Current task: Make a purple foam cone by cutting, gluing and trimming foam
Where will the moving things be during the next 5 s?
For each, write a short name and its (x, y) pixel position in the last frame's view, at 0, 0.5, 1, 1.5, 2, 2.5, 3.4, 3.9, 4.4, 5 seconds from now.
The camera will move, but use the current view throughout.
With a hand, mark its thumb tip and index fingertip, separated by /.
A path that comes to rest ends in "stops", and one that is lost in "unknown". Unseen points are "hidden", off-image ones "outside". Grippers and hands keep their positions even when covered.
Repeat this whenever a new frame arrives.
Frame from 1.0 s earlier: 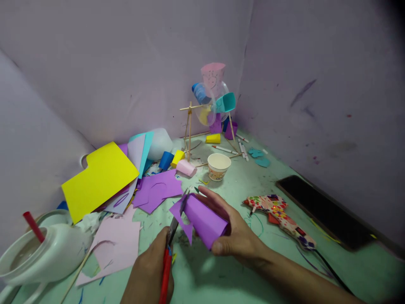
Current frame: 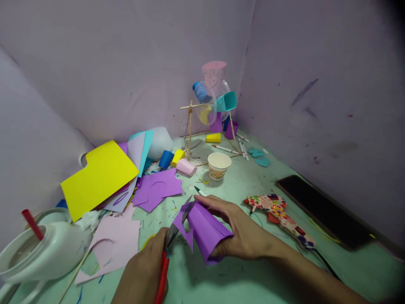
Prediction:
scissors with red and yellow handles: (167, 245) (168, 244) (170, 244) (169, 244) (170, 244) (170, 243) (140, 229) (157, 232) (151, 225) (152, 226)
purple foam cone: (209, 231) (212, 231) (214, 228) (217, 233) (215, 230) (216, 227) (213, 235) (212, 236) (207, 243) (210, 247)
curved purple foam scrap: (182, 225) (183, 226) (182, 226) (181, 230) (183, 226) (184, 228) (155, 203) (173, 213) (169, 208) (172, 204)
left hand: (157, 260)/(172, 230) (162, 256)/(175, 235) (168, 249)/(170, 230) (165, 250)/(170, 230) (166, 257)/(170, 235) (171, 252)/(181, 240) (143, 233)/(139, 215) (157, 243)/(158, 217) (147, 237)/(143, 214) (140, 243)/(139, 215)
right hand: (207, 260)/(192, 197) (211, 256)/(200, 185) (208, 256)/(199, 186) (210, 258)/(199, 187) (207, 260)/(200, 185) (215, 256)/(201, 182) (215, 267)/(197, 189) (212, 267)/(196, 190) (202, 251)/(197, 204) (182, 216)/(187, 222)

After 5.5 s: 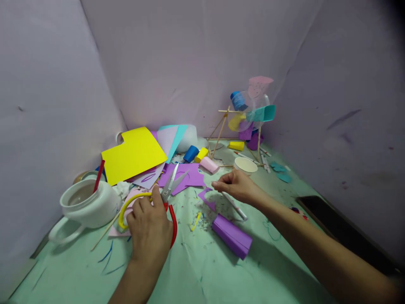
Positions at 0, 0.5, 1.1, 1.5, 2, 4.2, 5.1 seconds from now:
scissors with red and yellow handles: (165, 198) (174, 204) (160, 195) (179, 179) (209, 154) hidden (216, 210)
purple foam cone: (232, 236) (232, 236) (232, 236) (232, 236) (236, 207) (266, 193) (260, 207)
curved purple foam scrap: (206, 198) (206, 198) (194, 193) (167, 290) hidden hidden hidden
left hand: (155, 210)/(155, 188) (177, 209)/(173, 196) (167, 198)/(159, 187) unknown
right hand: (212, 189)/(220, 195) (249, 250)/(237, 204) (203, 209)/(206, 205) (254, 261)/(237, 207) (247, 206)/(234, 199) (290, 187)/(264, 181) (283, 211)/(251, 187)

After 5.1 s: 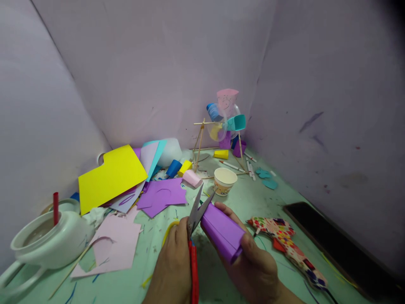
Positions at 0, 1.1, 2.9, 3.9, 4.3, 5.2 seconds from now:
scissors with red and yellow handles: (190, 233) (165, 224) hidden (189, 238) (188, 239) (186, 236)
purple foam cone: (222, 231) (209, 245) (229, 227) (228, 231) (230, 226) (226, 234)
left hand: (189, 241)/(191, 219) (184, 223)/(176, 219) unknown
right hand: (243, 235)/(219, 206) (207, 282)/(197, 217) (242, 245)/(221, 196) (236, 252)/(219, 205) (233, 248)/(217, 201) (220, 277)/(213, 201)

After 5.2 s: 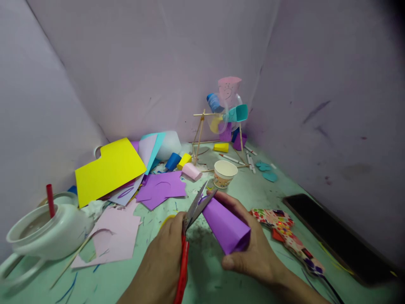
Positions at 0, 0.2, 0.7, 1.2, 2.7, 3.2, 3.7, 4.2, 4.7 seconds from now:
scissors with red and yellow handles: (185, 227) (184, 228) (184, 230) (167, 221) hidden (186, 227) (186, 229) (179, 225) (184, 228)
left hand: (187, 242)/(193, 215) (179, 244)/(189, 217) (174, 258)/(188, 226) (173, 230)/(177, 221) unknown
right hand: (221, 267)/(213, 193) (218, 269)/(212, 196) (215, 265)/(212, 194) (225, 270)/(215, 186) (235, 247)/(216, 192) (236, 249)/(215, 190) (236, 244)/(216, 188) (223, 260)/(215, 187) (215, 268)/(216, 189)

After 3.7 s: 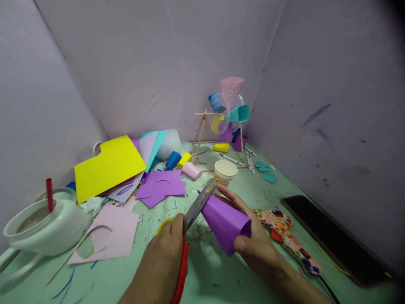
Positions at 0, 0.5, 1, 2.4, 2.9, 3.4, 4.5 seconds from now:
purple foam cone: (226, 223) (224, 221) (223, 224) (226, 220) (222, 224) (222, 223) (233, 219)
left hand: (173, 249)/(188, 228) (175, 234)/(183, 211) (177, 243)/(189, 218) (181, 241)/(186, 215) (176, 237)/(186, 214) unknown
right hand: (237, 242)/(217, 187) (224, 257)/(216, 186) (216, 265)/(217, 188) (234, 242)/(212, 191) (222, 253)/(209, 193) (223, 253)/(209, 192) (242, 237)/(221, 189)

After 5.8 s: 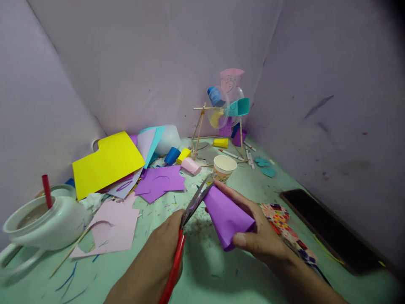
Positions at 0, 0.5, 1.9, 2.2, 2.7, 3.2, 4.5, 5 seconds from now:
scissors with red and yellow handles: (183, 223) (182, 225) (162, 210) (166, 209) (169, 210) (172, 213) (179, 219) (182, 219)
purple foam cone: (228, 216) (226, 216) (205, 247) (208, 242) (209, 248) (223, 222) (223, 217) (224, 218)
left hand: (182, 235)/(192, 217) (173, 240)/(189, 223) (185, 211)/(175, 210) (186, 211)/(178, 210) (190, 217)/(180, 212) (182, 218)/(181, 209) (179, 231)/(185, 220) (183, 230)/(191, 212)
right hand: (234, 241)/(215, 183) (231, 236)/(213, 184) (205, 303)/(193, 206) (206, 299)/(194, 203) outside/(195, 202) (230, 247)/(209, 188) (229, 245)/(216, 182) (227, 246)/(215, 182)

